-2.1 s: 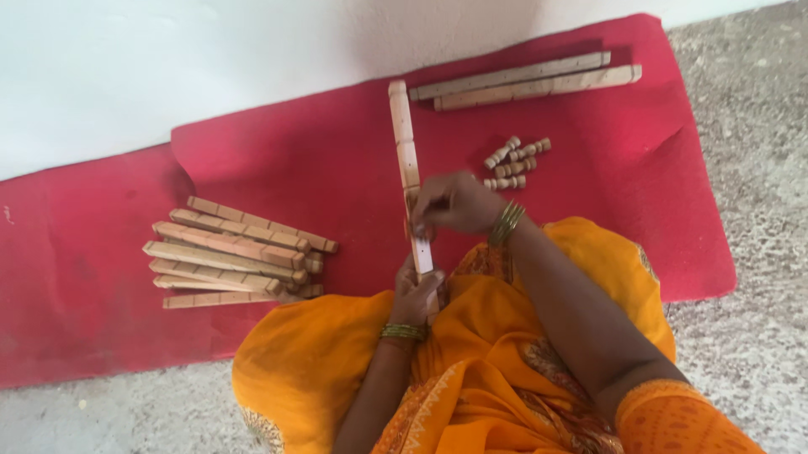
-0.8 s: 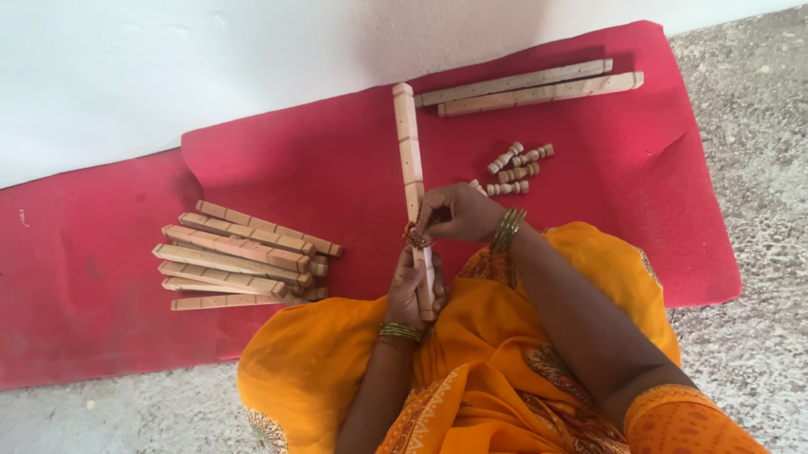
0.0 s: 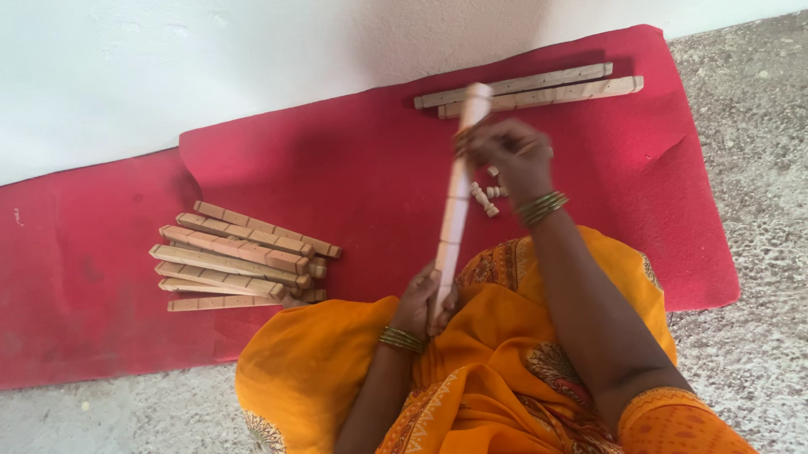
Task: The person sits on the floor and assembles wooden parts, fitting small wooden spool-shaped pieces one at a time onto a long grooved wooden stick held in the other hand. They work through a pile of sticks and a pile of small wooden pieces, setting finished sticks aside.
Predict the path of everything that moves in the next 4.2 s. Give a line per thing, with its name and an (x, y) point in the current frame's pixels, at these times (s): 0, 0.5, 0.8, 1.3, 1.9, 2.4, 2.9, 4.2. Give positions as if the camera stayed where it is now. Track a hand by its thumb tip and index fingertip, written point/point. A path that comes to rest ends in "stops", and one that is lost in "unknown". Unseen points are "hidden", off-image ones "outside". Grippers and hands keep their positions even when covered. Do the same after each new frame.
long grooved wooden stick: (456, 208) (332, 215) (344, 286) (331, 246) (350, 230) (323, 211) (318, 221) (326, 236)
small orange patterned cloth scrap: (463, 143) (412, 216) (428, 186) (431, 175) (412, 187) (415, 182) (392, 190) (393, 207)
left hand: (433, 269)/(454, 260) (410, 260)/(405, 243) (390, 237)/(380, 222) (367, 225)/(352, 203) (384, 216)/(377, 206) (269, 211)/(267, 199) (269, 223)/(291, 206) (293, 233)/(313, 242)
right hand: (477, 137)/(478, 137) (427, 215)/(428, 215) (441, 186)/(442, 181) (440, 175)/(441, 170) (413, 194)/(411, 190) (413, 190)/(412, 184) (397, 193)/(391, 192) (395, 200)/(387, 205)

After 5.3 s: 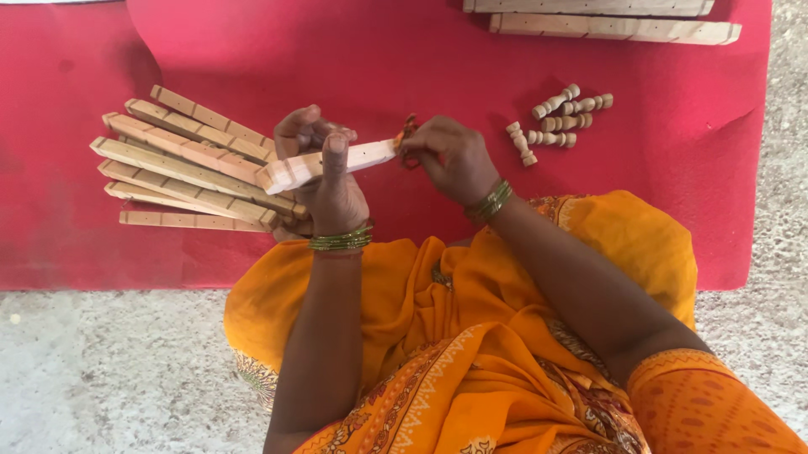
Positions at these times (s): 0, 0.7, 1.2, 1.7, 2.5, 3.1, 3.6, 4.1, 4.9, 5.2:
long grooved wooden stick: (353, 158) (364, 158) (359, 157) (355, 157) (348, 151) (357, 169) (347, 168) (344, 157) (347, 178) (349, 178)
small orange patterned cloth scrap: (407, 140) (408, 134) (440, 136) (443, 140) (458, 144) (453, 149) (413, 150) (441, 145) (413, 155) (447, 176)
left hand: (340, 135)/(312, 113) (367, 133)/(317, 100) (338, 133)/(264, 101) (324, 130)/(249, 104) (284, 135)/(254, 112) (290, 153)/(253, 104) (287, 146)/(239, 112) (286, 135)/(238, 110) (300, 143)/(278, 117) (297, 142)/(281, 116)
right hand: (414, 152)/(406, 148) (422, 143)/(413, 136) (448, 134)/(439, 132) (452, 143)/(446, 149) (461, 144)/(455, 145) (453, 144)/(448, 149) (414, 167)/(411, 162) (449, 140)/(439, 137) (419, 175)/(412, 173) (443, 166)/(439, 166)

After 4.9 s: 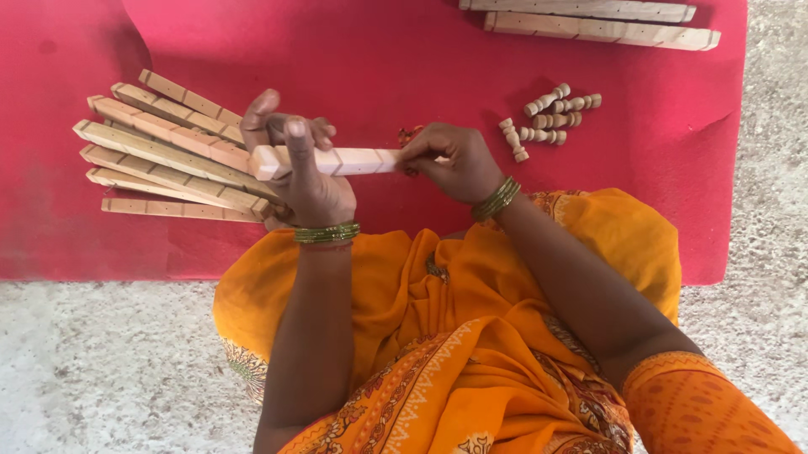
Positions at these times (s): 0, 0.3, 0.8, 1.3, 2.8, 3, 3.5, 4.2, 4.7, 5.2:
small orange patterned cloth scrap: (408, 145) (439, 168) (457, 166) (404, 151) (427, 147) (398, 143) (427, 154) (443, 152) (433, 154) (424, 160)
left hand: (297, 123)/(274, 97) (295, 122)/(277, 97) (266, 115)/(264, 105) (314, 160)/(310, 102) (306, 129)/(319, 115) (313, 132)/(325, 121) (297, 131)/(317, 119) (252, 132)/(270, 124) (297, 146)/(314, 134) (304, 154)/(324, 138)
right hand: (413, 165)/(406, 163) (435, 159)/(432, 158) (464, 156)/(454, 152) (412, 156)/(412, 158) (434, 138)/(426, 143) (415, 164)/(398, 150) (437, 150)/(428, 148) (441, 182)/(447, 149) (431, 145)/(430, 141) (422, 155)/(417, 149)

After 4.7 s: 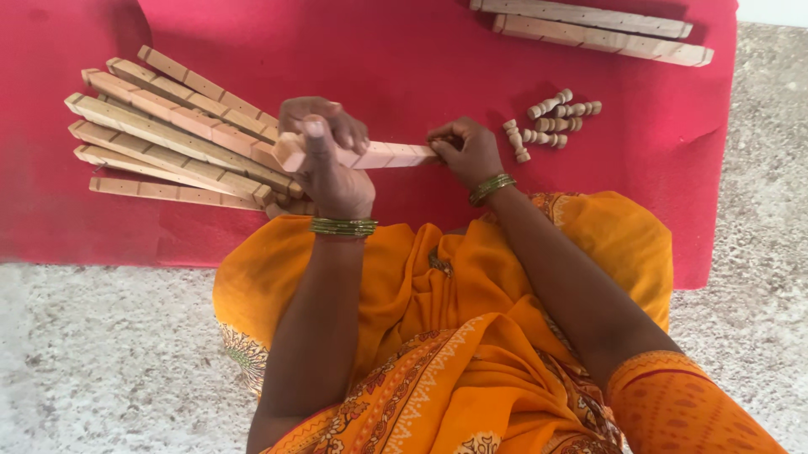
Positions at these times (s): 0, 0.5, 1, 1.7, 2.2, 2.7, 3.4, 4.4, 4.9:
long grooved wooden stick: (362, 155) (368, 155) (355, 138) (371, 156) (374, 154) (344, 132) (362, 159) (349, 140) (353, 148)
small orange patterned cloth scrap: (436, 149) (428, 154) (445, 148) (407, 142) (418, 136) (439, 145) (383, 152) (441, 147) (448, 159)
left hand: (315, 124)/(328, 115) (323, 131)/(340, 119) (326, 103)/(301, 90) (356, 139)/(373, 117) (353, 137)/(373, 116) (280, 118)/(254, 83) (285, 167)/(347, 135) (236, 117)/(258, 97) (251, 134)/(291, 111)
right hand: (435, 141)/(433, 136) (426, 149)/(421, 143) (449, 144)/(447, 141) (421, 154)/(413, 147) (435, 146)/(430, 141) (446, 150)/(439, 142) (402, 171)/(397, 163) (457, 155)/(442, 142) (454, 153)/(455, 153)

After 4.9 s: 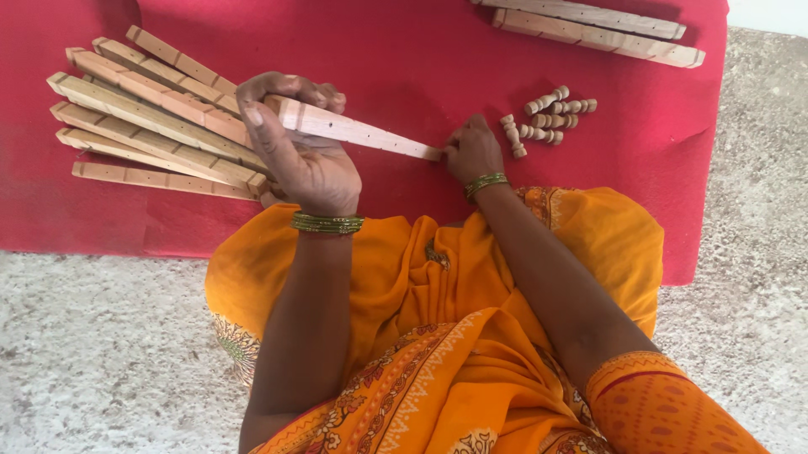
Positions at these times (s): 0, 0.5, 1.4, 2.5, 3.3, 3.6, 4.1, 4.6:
long grooved wooden stick: (353, 131) (348, 146) (339, 147) (334, 146) (351, 127) (353, 123) (332, 132) (329, 134)
small orange patterned cloth scrap: (443, 153) (425, 153) (398, 136) (356, 137) (443, 150) (446, 144) (450, 152) (446, 155)
left hand: (248, 113)/(290, 91) (258, 118)/(292, 106) (277, 131)/(320, 84) (269, 110)/(324, 98) (275, 107)/(304, 66) (280, 97)/(293, 63) (219, 92)/(282, 89) (216, 86)/(282, 90)
right hand: (450, 147)/(450, 147) (431, 147)/(429, 141) (412, 150)/(410, 148) (358, 147)/(355, 141) (461, 135)/(455, 125) (439, 166)/(451, 141) (455, 149)/(455, 147) (459, 164)/(452, 146)

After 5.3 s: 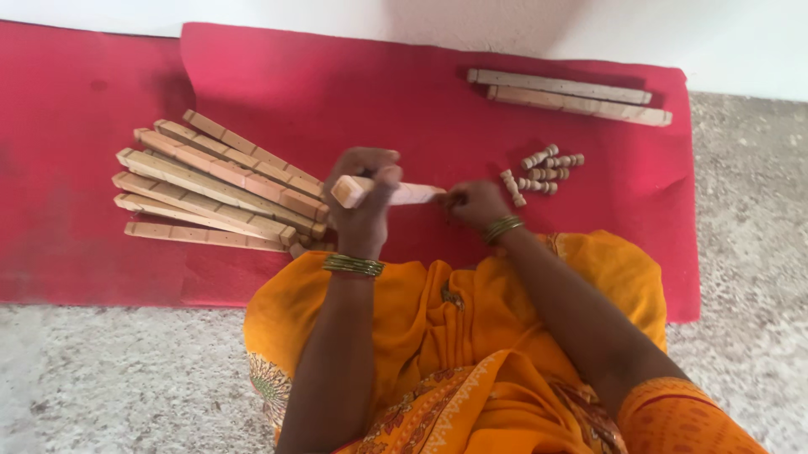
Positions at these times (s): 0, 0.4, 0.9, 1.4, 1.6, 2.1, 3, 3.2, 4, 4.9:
small orange patterned cloth scrap: (446, 203) (454, 168) (438, 177) (434, 172) (436, 174) (437, 171) (452, 163) (449, 168) (448, 165) (437, 168)
left hand: (392, 169)/(388, 167) (435, 171)/(435, 148) (440, 177)/(433, 163) (425, 173)/(411, 148) (427, 179)/(420, 168) (435, 180)/(428, 174) (439, 184)/(438, 170) (441, 180)/(435, 174) (442, 176)/(423, 145) (442, 175)/(435, 173)
right hand: (450, 207)/(445, 205) (454, 163)/(459, 156) (443, 175)/(436, 167) (435, 194)/(430, 156) (442, 176)/(441, 168) (444, 173)/(449, 174) (456, 170)/(450, 153) (456, 174)/(452, 154) (454, 173)/(463, 160) (446, 175)/(443, 162)

